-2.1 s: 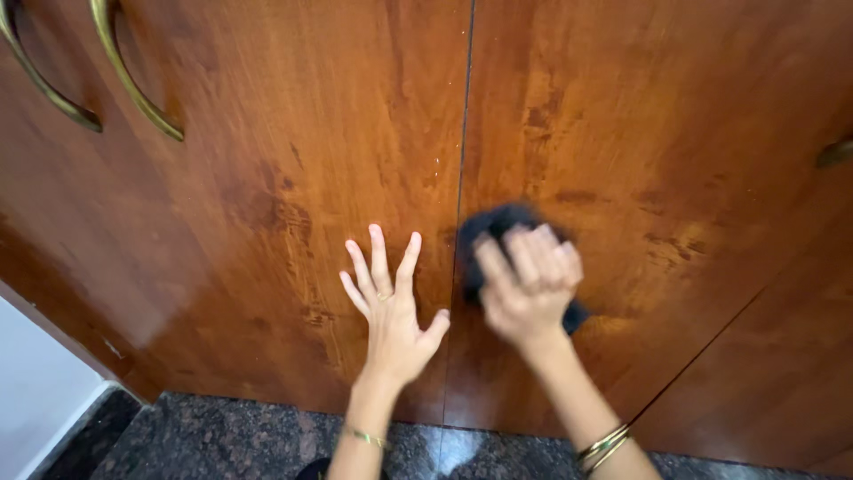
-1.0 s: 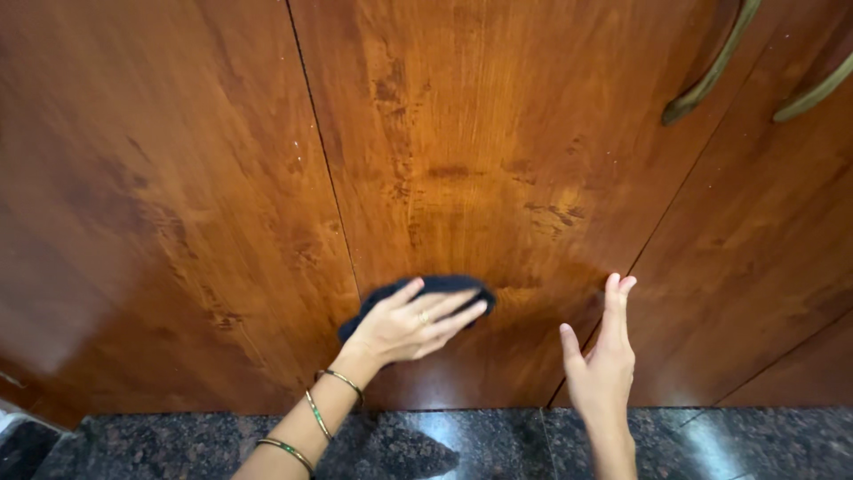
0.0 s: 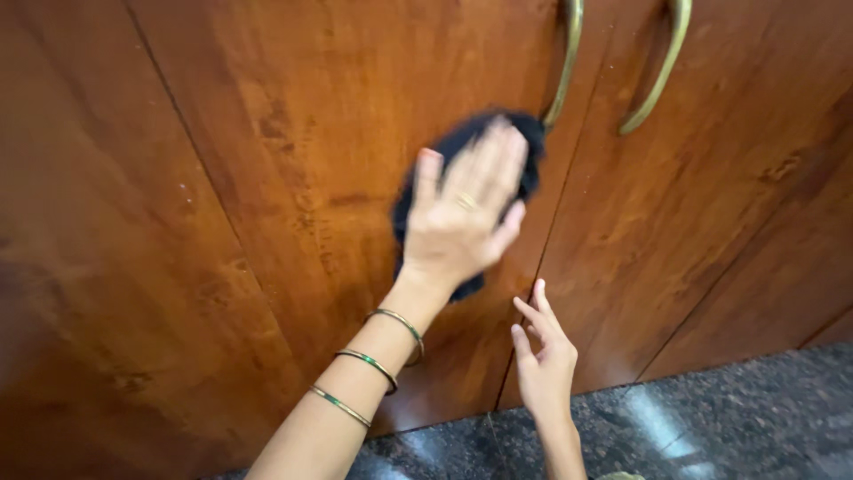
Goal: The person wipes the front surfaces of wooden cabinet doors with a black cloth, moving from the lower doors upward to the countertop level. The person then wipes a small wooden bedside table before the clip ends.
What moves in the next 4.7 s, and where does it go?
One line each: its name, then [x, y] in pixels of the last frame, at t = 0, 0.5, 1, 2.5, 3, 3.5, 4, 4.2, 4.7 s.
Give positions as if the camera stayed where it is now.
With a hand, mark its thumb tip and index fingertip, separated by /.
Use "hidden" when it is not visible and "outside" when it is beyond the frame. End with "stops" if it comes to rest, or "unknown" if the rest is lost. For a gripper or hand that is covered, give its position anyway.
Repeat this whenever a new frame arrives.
black cloth: [467, 193] [490, 268] [478, 324] [408, 282] [371, 357] [324, 349] [298, 306] [320, 359] [328, 293]
left hand: [512, 210]/[512, 151] [523, 288]/[543, 245] [506, 341]/[538, 312] [447, 282]/[412, 247] [395, 337]/[322, 335] [365, 341]/[316, 313] [340, 315]/[308, 278] [349, 376]/[363, 341] [368, 294]/[334, 255]
right hand: [517, 327]/[520, 296] [545, 340]/[546, 323] [545, 366]/[536, 344] [478, 363]/[468, 345] [460, 369]/[454, 351] [457, 362]/[494, 319] [452, 366]/[462, 335] [455, 368]/[462, 341] [463, 372]/[465, 345]

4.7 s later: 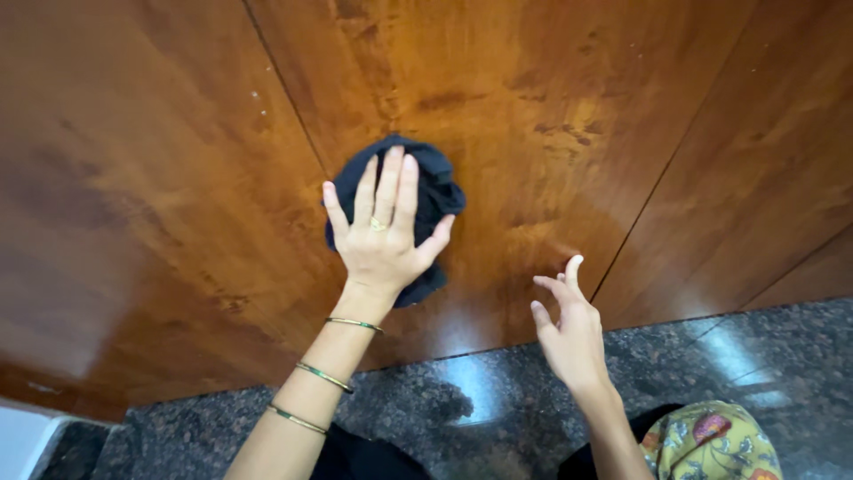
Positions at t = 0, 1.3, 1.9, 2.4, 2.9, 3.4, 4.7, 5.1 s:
black cloth: [397, 211] [534, 258] [560, 299] [540, 312] [558, 236] [516, 260] [383, 257] [449, 298]
left hand: [439, 214]/[404, 168] [555, 275]/[594, 235] [578, 318]/[624, 296] [571, 326]/[608, 305] [575, 256]/[597, 214] [524, 282]/[554, 241] [413, 236]/[326, 239] [404, 309]/[412, 328]
right hand: [536, 302]/[539, 274] [606, 303]/[620, 257] [614, 333]/[620, 305] [626, 316]/[633, 295] [610, 310]/[616, 291] [566, 309]/[571, 290] [516, 308]/[515, 292] [553, 306]/[554, 289]

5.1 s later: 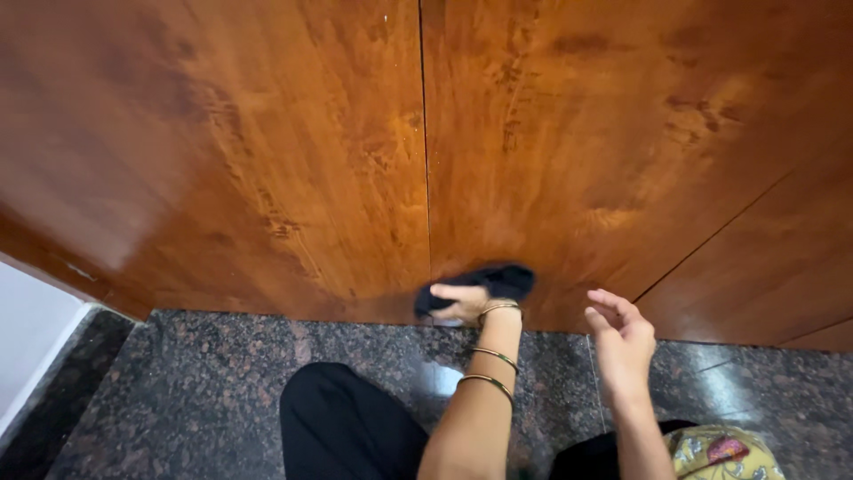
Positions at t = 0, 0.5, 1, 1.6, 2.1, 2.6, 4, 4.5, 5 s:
black cloth: [480, 284] [452, 255] [519, 239] [554, 284] [607, 248] [558, 287] [465, 305] [466, 283] [483, 273]
left hand: [435, 286]/[436, 307] [422, 236]/[367, 262] [531, 267]/[563, 226] [559, 305]/[608, 282] [603, 278]/[646, 238] [562, 311]/[608, 282] [478, 323]/[520, 303] [488, 270]/[422, 267] [504, 266]/[432, 254]
right hand: [593, 310]/[596, 293] [590, 309]/[592, 291] [603, 315]/[608, 298] [614, 326]/[622, 301] [616, 331]/[622, 310] [604, 330]/[606, 311] [583, 343]/[578, 330] [595, 338]/[591, 327] [594, 336]/[590, 324]

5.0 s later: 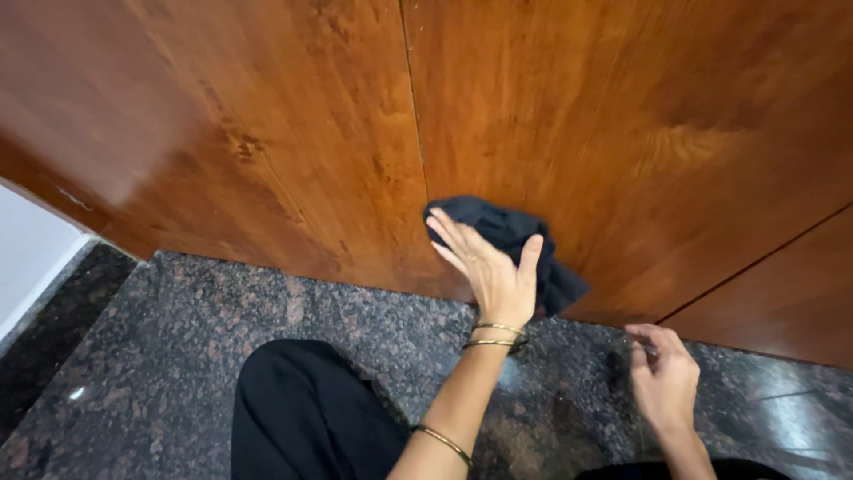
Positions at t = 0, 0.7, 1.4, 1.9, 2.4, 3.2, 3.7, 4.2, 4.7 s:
black cloth: [507, 248] [498, 282] [557, 330] [408, 300] [618, 310] [510, 304] [697, 344] [475, 305] [574, 294]
left hand: [534, 243]/[449, 218] [539, 297]/[490, 258] [589, 356]/[631, 349] [432, 322]/[475, 312] [631, 329]/[693, 319] [469, 280]/[449, 300] [660, 311]/[612, 324] [479, 281]/[405, 278] [602, 312]/[650, 298]
right hand: [636, 342]/[632, 327] [640, 337]/[638, 324] [715, 363]/[715, 347] [666, 356]/[664, 347] [691, 355]/[698, 346] [681, 340]/[685, 329] [744, 376]/[749, 353] [724, 371]/[731, 346] [711, 369]/[718, 343]

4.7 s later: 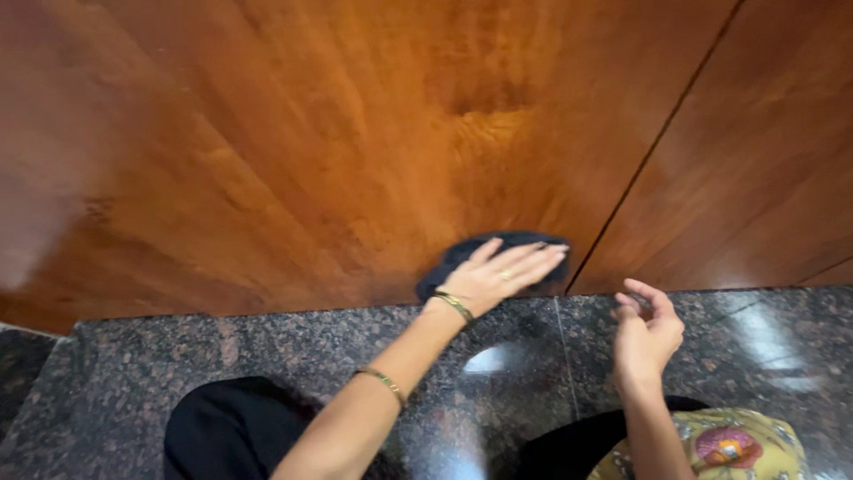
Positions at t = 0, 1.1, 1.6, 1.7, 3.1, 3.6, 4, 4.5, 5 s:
black cloth: [490, 264] [283, 359] [412, 390] [449, 337] hidden hidden outside hidden hidden
wooden cabinet door with brass handle: [120, 160] [120, 160] [120, 160] [120, 160] [120, 160] [120, 160] outside hidden hidden
left hand: [520, 275]/[556, 254] [230, 332]/[230, 266] [342, 330]/[370, 323] [379, 342]/[396, 323] unknown
right hand: [627, 307]/[630, 283] [571, 329]/[570, 312] [524, 327]/[512, 302] [524, 324]/[501, 290] unknown

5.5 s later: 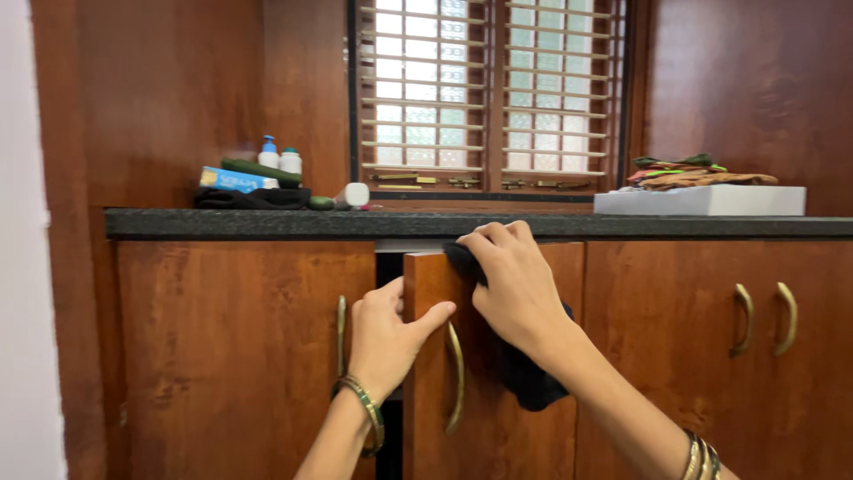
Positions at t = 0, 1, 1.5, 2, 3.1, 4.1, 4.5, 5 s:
black cloth: [517, 333] [457, 433] [459, 376] [436, 350] [448, 334] [440, 287] [524, 311] [537, 299]
left hand: [450, 306]/[436, 287] [406, 318]/[368, 275] [399, 286]/[370, 213] [376, 264]/[368, 215] [391, 269]/[370, 222] [498, 304]/[450, 263] [544, 312]/[560, 269] [553, 293]/[573, 255]
right hand: [493, 278]/[467, 242] [447, 403]/[421, 360] [457, 345]/[472, 305] [385, 351]/[386, 307] [420, 339]/[407, 307] [452, 326]/[446, 283] [607, 240]/[615, 209] [601, 239]/[596, 210]

